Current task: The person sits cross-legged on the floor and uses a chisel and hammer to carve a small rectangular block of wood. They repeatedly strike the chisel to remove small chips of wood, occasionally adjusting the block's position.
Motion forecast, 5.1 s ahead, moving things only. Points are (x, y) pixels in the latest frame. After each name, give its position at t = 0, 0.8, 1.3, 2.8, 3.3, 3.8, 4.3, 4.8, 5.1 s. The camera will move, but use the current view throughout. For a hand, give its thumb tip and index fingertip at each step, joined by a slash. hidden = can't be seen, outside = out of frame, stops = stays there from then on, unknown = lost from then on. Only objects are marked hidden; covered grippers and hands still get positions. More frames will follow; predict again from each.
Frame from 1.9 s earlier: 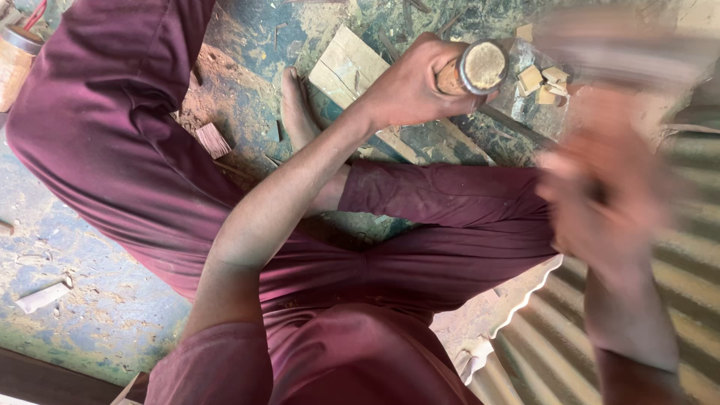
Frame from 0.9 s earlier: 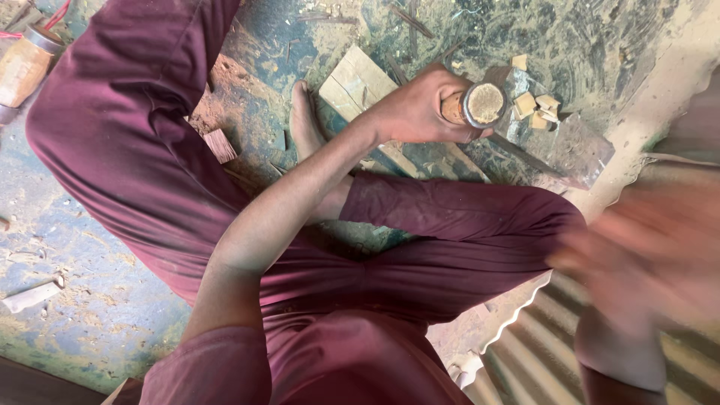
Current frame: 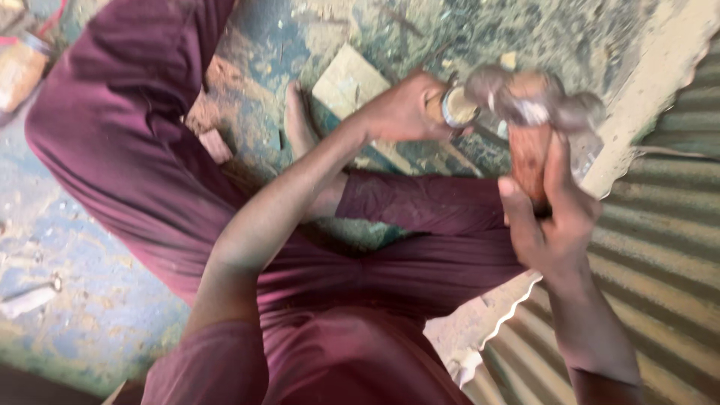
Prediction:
wooden-handled chisel with metal ring: (441, 108) (428, 36) (432, 62) (452, 102) (452, 109) (454, 112) (410, 29) (442, 71) (439, 69)
ball-peen hammer with wooden handle: (532, 160) (507, 211) (500, 212) (542, 153) (593, 173) (564, 161) (504, 199) (499, 196) (498, 197)
left hand: (465, 137)/(457, 122) (472, 36)/(458, 51) (471, 72)/(459, 80) (470, 138)/(469, 124) (466, 140)/(472, 118) (467, 144)/(471, 125) (454, 42)/(433, 59) (477, 83)/(470, 84) (476, 80)/(468, 83)
right hand: (509, 180)/(554, 123) (494, 221)/(520, 186) (487, 220)/(514, 185) (530, 177)/(566, 120) (560, 193)/(616, 135) (543, 182)/(597, 129) (492, 209)/(522, 175) (486, 203)/(514, 168) (484, 203)/(512, 167)

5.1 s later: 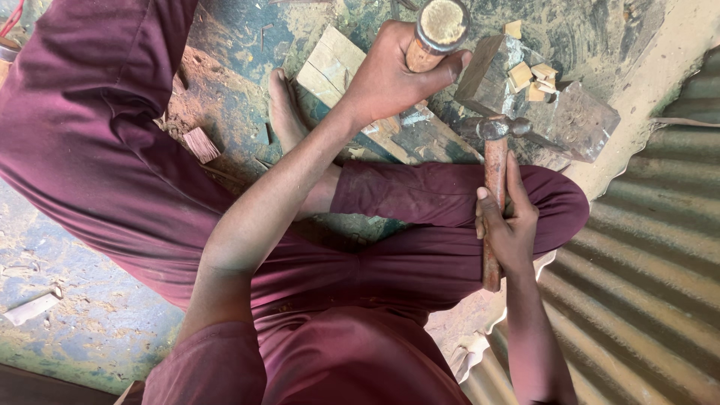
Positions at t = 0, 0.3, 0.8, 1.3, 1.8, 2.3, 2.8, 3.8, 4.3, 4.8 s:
wooden-handled chisel with metal ring: (425, 52) (417, 45) (422, 60) (418, 33) (434, 56) (445, 76) (448, 93) (441, 96) (438, 113) (342, 23)
ball-peen hammer with wooden handle: (495, 186) (494, 185) (493, 187) (492, 185) (490, 184) (678, 238) (677, 288) (528, 175) (526, 170) (518, 186)
left hand: (466, 63)/(457, 67) (461, 49)/(449, 58) (466, 65)/(457, 67) (461, 43)/(443, 55) (467, 74)/(464, 65) (469, 99)/(469, 80) (463, 132)/(459, 113) (454, 136)/(449, 118) (452, 144)/(458, 121) outside/(365, 9)
right hand: (480, 192)/(510, 152) (480, 193)/(509, 153) (479, 192)/(507, 152) (478, 192)/(507, 153) (477, 192)/(505, 152) (577, 193)/(631, 142) (562, 206)/(626, 145) (518, 193)/(544, 147) (507, 190)/(553, 129) (507, 191)/(540, 151)

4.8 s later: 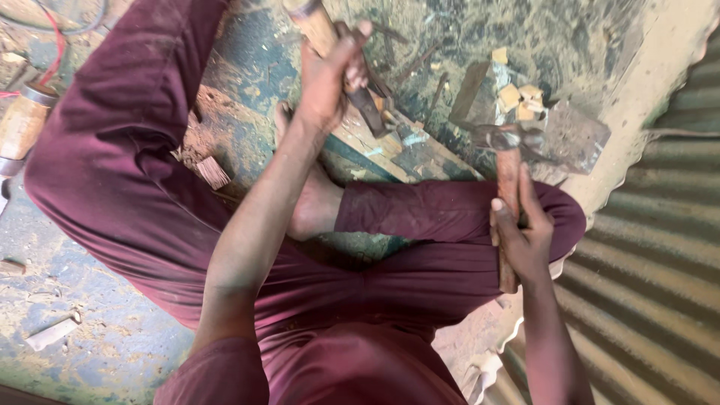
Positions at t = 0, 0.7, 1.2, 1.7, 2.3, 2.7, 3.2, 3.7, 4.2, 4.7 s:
wooden-handled chisel with metal ring: (335, 58) (399, 81) (397, 79) (413, 99) (428, 125) (437, 122) (440, 123) (434, 130) (352, 57) (382, 72)
ball-peen hammer with wooden handle: (509, 197) (497, 184) (494, 182) (493, 182) (505, 180) (586, 195) (643, 268) (493, 179) (511, 187) (477, 226)
left hand: (364, 34)/(355, 46) (442, 84)/(415, 102) (439, 82)/(415, 100) (453, 117)/(439, 112) (448, 155)/(450, 133) (448, 155)/(456, 135) (455, 155)/(457, 137) (451, 159)/(455, 141) (396, 65)/(388, 67) (427, 72)/(400, 89)
right hand: (498, 203)/(526, 163) (482, 197)/(505, 158) (480, 196)/(504, 156) (479, 193)/(503, 155) (498, 188)/(524, 150) (535, 194)/(553, 165) (557, 213)/(598, 163) (503, 194)/(533, 141) (506, 199)/(537, 153) (462, 199)/(462, 170)

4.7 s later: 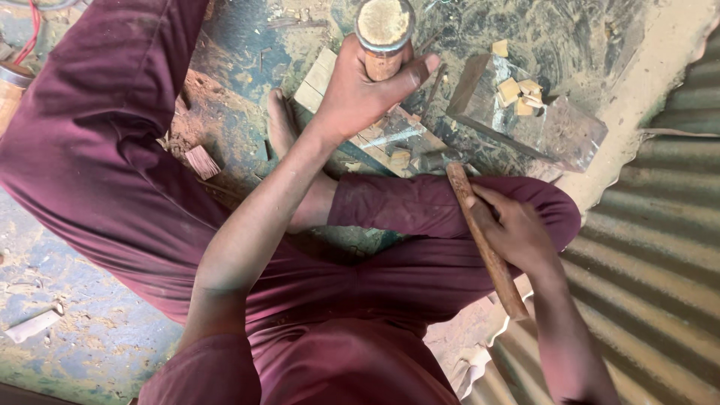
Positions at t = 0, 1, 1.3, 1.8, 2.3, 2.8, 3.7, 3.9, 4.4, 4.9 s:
wooden-handled chisel with metal ring: (382, 61) (364, 51) (366, 54) (363, 50) (360, 50) (372, 58) (422, 104) (428, 107) (443, 128) (448, 131)
small rectangular wood block: (401, 159) (399, 142) (397, 147) (390, 141) (396, 136) (390, 139) hidden hidden hidden hidden
left hand: (431, 62)/(401, 79) (411, 47)/(385, 70) (415, 52)/(387, 74) (411, 50)/(387, 66) (412, 48)/(387, 63) (422, 61)/(398, 74) (454, 120)/(453, 110) (460, 126)/(459, 114) (460, 149)/(467, 129) (460, 153)/(468, 133)
right hand: (462, 194)/(463, 164) (397, 162)/(393, 129) (387, 168)/(395, 139) (390, 161)/(383, 139) (395, 157)/(395, 130) (388, 160)/(386, 126) (407, 141)/(408, 125) (411, 141)/(410, 126) stops

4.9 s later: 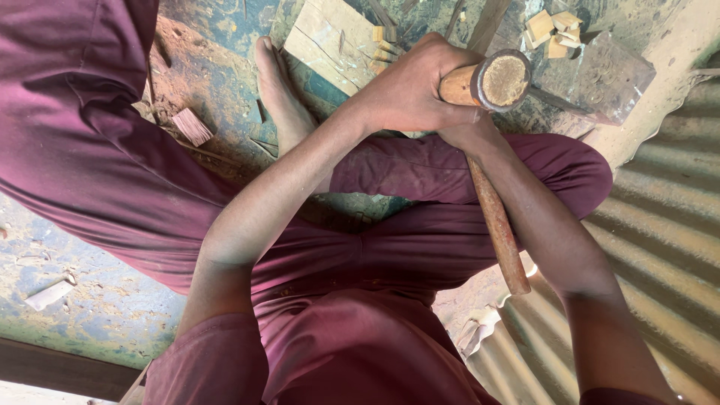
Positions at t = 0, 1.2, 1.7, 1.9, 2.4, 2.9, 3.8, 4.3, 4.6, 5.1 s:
ball-peen hammer with wooden handle: (489, 205) (404, 186) (421, 186) (448, 190) (683, 263) (687, 321) (716, 216) (692, 302) (700, 270) (563, 187)
left hand: (478, 113)/(489, 88) (475, 129)/(480, 104) (474, 129)/(475, 106) (473, 126)/(471, 103) (468, 131)/(480, 104) (469, 132)/(482, 100) (469, 132)/(481, 105) (468, 133)/(490, 102) (466, 137)/(486, 100) (467, 136)/(485, 106)
right hand: (422, 100)/(420, 83) (405, 142)/(444, 135) (419, 144)/(451, 132) (440, 162)/(465, 126) (593, 216)/(633, 200) (591, 249)/(657, 191) (618, 216)/(661, 153) (563, 234)/(615, 172) (596, 264)/(636, 193) (559, 216)/(604, 155)

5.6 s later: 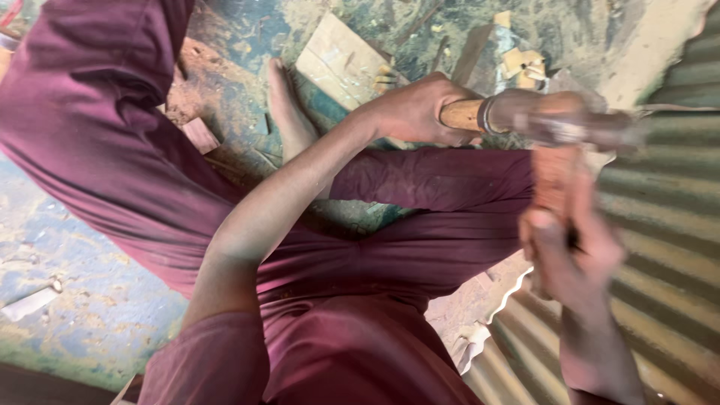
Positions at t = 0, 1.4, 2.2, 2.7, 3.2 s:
wooden-handled chisel with metal ring: (464, 115) (456, 117) (447, 100) (400, 60) (376, 49)
ball-peen hammer with wooden handle: (555, 189) (524, 182) (573, 168) (459, 202) (454, 209)
left hand: (469, 148)/(486, 119) (461, 152)/(465, 128) (463, 136)/(464, 117) (433, 68)/(438, 59) (415, 44)/(398, 57)
right hand: (546, 212)/(576, 158) (514, 206)/(537, 160) (565, 200)/(604, 146) (452, 185)/(449, 160) (378, 124)/(398, 104)

